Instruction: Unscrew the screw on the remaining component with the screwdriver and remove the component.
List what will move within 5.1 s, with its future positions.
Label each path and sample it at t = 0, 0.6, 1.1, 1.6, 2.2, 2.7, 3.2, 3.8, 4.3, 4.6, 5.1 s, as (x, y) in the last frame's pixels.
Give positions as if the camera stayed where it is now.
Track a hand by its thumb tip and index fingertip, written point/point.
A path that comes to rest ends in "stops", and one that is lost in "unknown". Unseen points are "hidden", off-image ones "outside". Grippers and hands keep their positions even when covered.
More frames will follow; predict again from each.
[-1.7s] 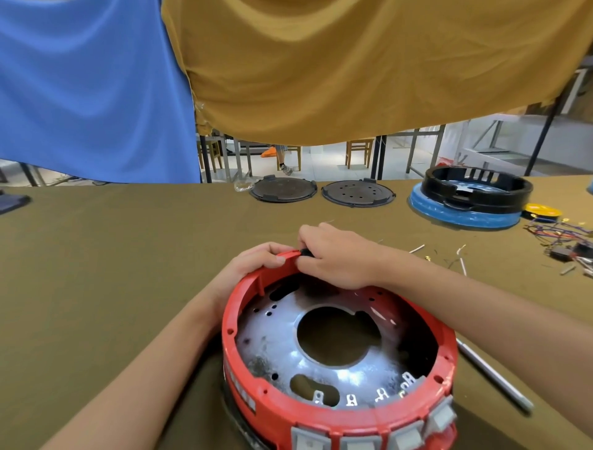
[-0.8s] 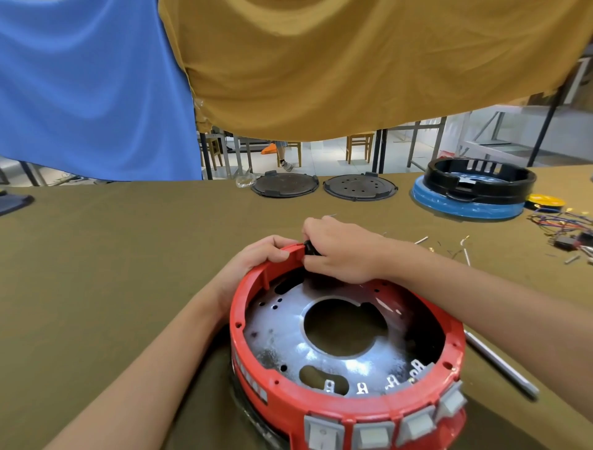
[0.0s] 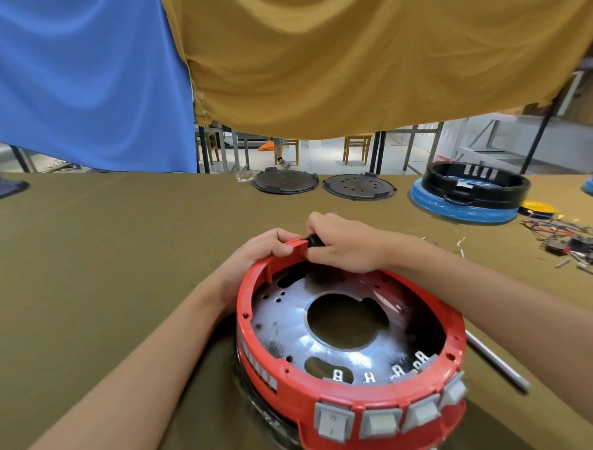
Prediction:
round red appliance housing: (350, 343) (349, 345) (350, 345) (350, 345) (349, 343) (340, 344) (324, 342) (320, 333) (306, 314) (310, 308) (313, 313)
small black power socket: (315, 241) (314, 243) (313, 245) (315, 225) (317, 227) (326, 205) (390, 237) (385, 247) stops
grey rocker switch: (453, 390) (450, 391) (452, 390) (452, 396) (448, 398) (437, 401) (424, 392) (415, 361) (383, 340) (367, 334) (373, 339)
left hand: (290, 253)/(303, 247) (290, 252)/(304, 246) (292, 254)/(302, 248) (292, 252)/(303, 244) (294, 254)/(303, 249) (293, 252)/(305, 246) (279, 255)/(297, 243) (267, 252)/(285, 239) (250, 213)/(247, 225) (288, 269)/(282, 272) (372, 356)/(347, 317)
right hand: (302, 254)/(311, 243) (299, 225)/(315, 242) (308, 219)/(316, 237) (304, 198)/(312, 221) (317, 225)/(315, 222) (334, 207)/(324, 199) (395, 231)/(390, 231) (372, 203)/(363, 207) (353, 260)/(368, 307) (365, 253)/(375, 291) (432, 270)/(436, 279)

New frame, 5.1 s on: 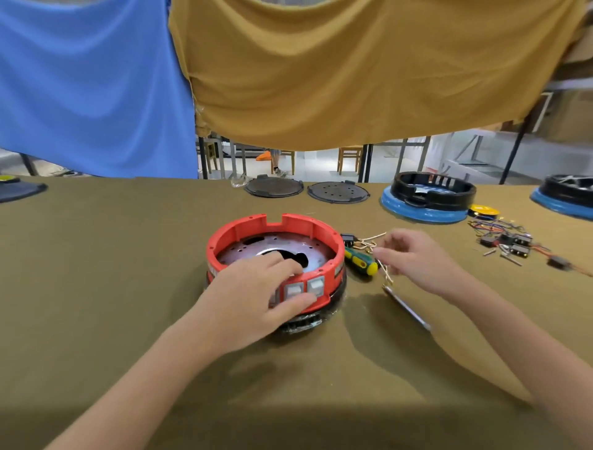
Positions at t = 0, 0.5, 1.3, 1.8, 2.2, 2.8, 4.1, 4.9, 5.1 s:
round red appliance housing: (276, 269) (274, 271) (273, 251) stops
silver craft knife: (406, 307) (362, 267) (344, 242) (341, 244) (323, 237) (308, 229) (291, 242) (292, 242) (297, 237)
grey rocker switch: (316, 287) (307, 288) (304, 269) stops
left hand: (310, 292)/(302, 276) (300, 289)/(289, 282) (305, 272)/(283, 270) (305, 270)/(282, 270) (305, 271)/(283, 271) (306, 270)/(282, 269) (307, 271)/(290, 264) (307, 271)/(290, 263) (306, 272)/(285, 268)
right hand: (371, 249)/(375, 256) (370, 269)/(371, 278) (353, 214)/(353, 242) (353, 215)/(354, 243) (321, 206)/(331, 231) (291, 215)/(302, 216) (275, 218)/(285, 219) (276, 220)/(286, 221) (284, 213)/(294, 218)

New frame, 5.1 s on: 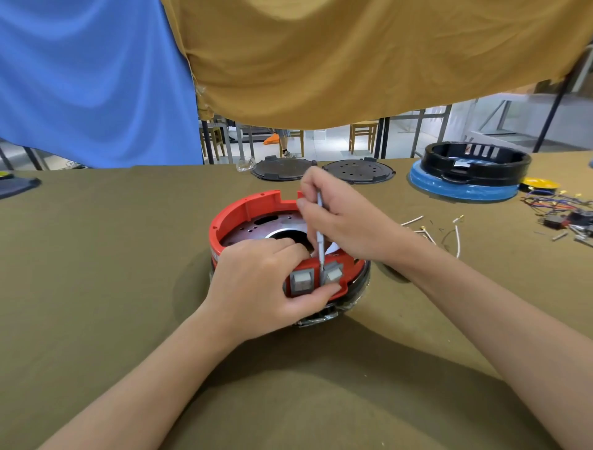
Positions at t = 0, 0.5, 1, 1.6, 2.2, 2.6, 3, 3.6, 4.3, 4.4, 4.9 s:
silver craft knife: (321, 232) (348, 234) (346, 234) (341, 237) (344, 238) (348, 235) (345, 238) (341, 236) (329, 236) (327, 238) (316, 243)
right hand: (300, 199)/(314, 205) (337, 193)/(350, 207) (337, 194)/(347, 207) (330, 196)/(341, 207) (335, 199)/(346, 210) (346, 193)/(355, 206) (335, 201)/(348, 212) (332, 193)/(346, 206) (319, 193)/(334, 205) (313, 195)/(329, 207) (295, 204)/(312, 209)

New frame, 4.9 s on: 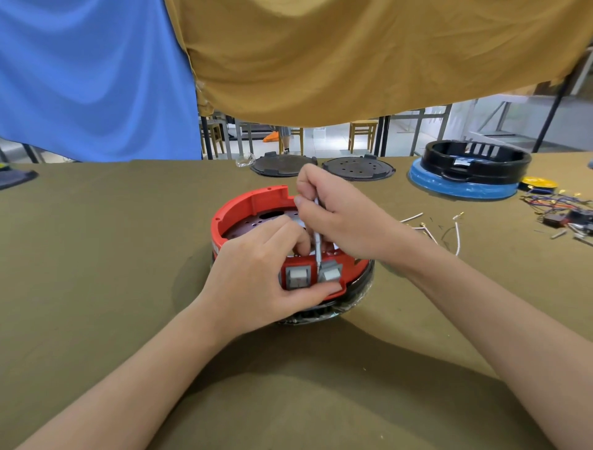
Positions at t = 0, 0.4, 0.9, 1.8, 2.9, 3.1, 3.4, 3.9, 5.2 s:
round red appliance housing: (292, 253) (292, 253) (292, 253) (292, 254) (293, 254) (293, 255) (295, 254) (294, 255) (277, 249)
silver craft knife: (317, 236) (320, 238) (340, 226) (333, 233) (320, 244) (315, 245) (355, 221) (341, 234) (368, 197)
grey rocker switch: (330, 272) (329, 272) (330, 271) (331, 272) (333, 272) (333, 272) (331, 271) (329, 273) (331, 259)
left hand: (338, 280)/(300, 255) (338, 277)/(302, 253) (340, 277)/(300, 257) (341, 279)/(303, 256) (341, 280)/(306, 252) (342, 279)/(305, 254) (340, 279)/(300, 258) (339, 282)/(309, 260) (318, 265)/(302, 255)
right hand: (296, 196)/(313, 201) (299, 198)/(315, 207) (330, 174)/(346, 188) (317, 177)/(336, 191) (298, 200)/(311, 208) (291, 207)/(304, 210) (344, 174)/(360, 184) (333, 191)/(344, 199) (357, 156)/(368, 172)

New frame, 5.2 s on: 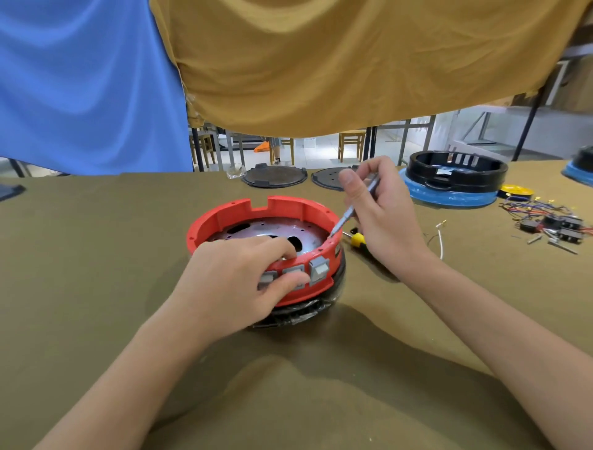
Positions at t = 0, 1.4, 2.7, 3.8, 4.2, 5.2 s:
round red appliance housing: (267, 260) (224, 269) (223, 269) (222, 270) (218, 272) (212, 273)
silver craft knife: (353, 208) (312, 252) (305, 241) (311, 251) (309, 253) (304, 248)
grey rocker switch: (319, 268) (307, 228) (305, 227) (304, 227) (302, 228) (299, 228)
left hand: (306, 274)/(291, 265) (306, 263)/(291, 260) (305, 265)/(308, 225) (305, 261)/(307, 221) (314, 238)/(293, 231) (300, 230)/(286, 239)
right hand: (341, 170)/(352, 184) (315, 247)/(319, 256) (304, 241)/(304, 239) (314, 256)/(320, 242) (311, 248)/(305, 248) (304, 245)/(306, 239)

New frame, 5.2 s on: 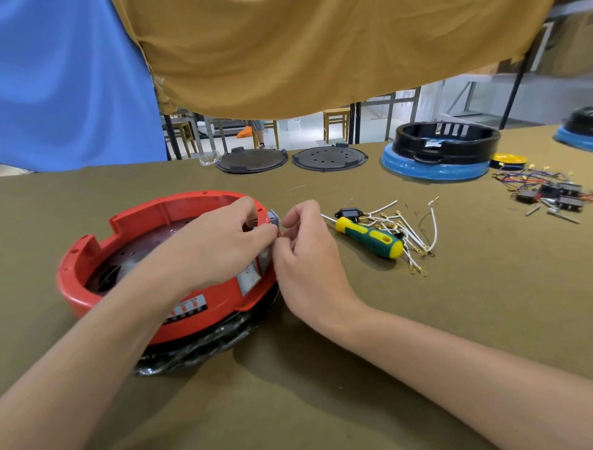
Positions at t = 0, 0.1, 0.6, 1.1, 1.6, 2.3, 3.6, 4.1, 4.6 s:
silver craft knife: (280, 240) (279, 240) (285, 243) (288, 239) (281, 241) (283, 239) hidden (349, 181) (295, 208)
grey rocker switch: (273, 217) (273, 217) (272, 218) (272, 219) (272, 219) (273, 220) (364, 204) (367, 218) hidden
left hand: (274, 220)/(259, 231) (274, 221)/(259, 232) (273, 222)/(259, 232) (275, 222)/(258, 234) (275, 225)/(262, 234) (276, 226)/(261, 236) (290, 249)/(260, 248) (274, 244)/(251, 245) (270, 258)/(279, 240)
right hand: (279, 236)/(281, 230) (279, 238)/(285, 226) (279, 246)/(282, 236) (295, 241)/(301, 219) (281, 242)/(288, 231) (285, 240)/(292, 225) (354, 206)/(364, 208) (357, 190)/(343, 173) (301, 214)/(292, 205)

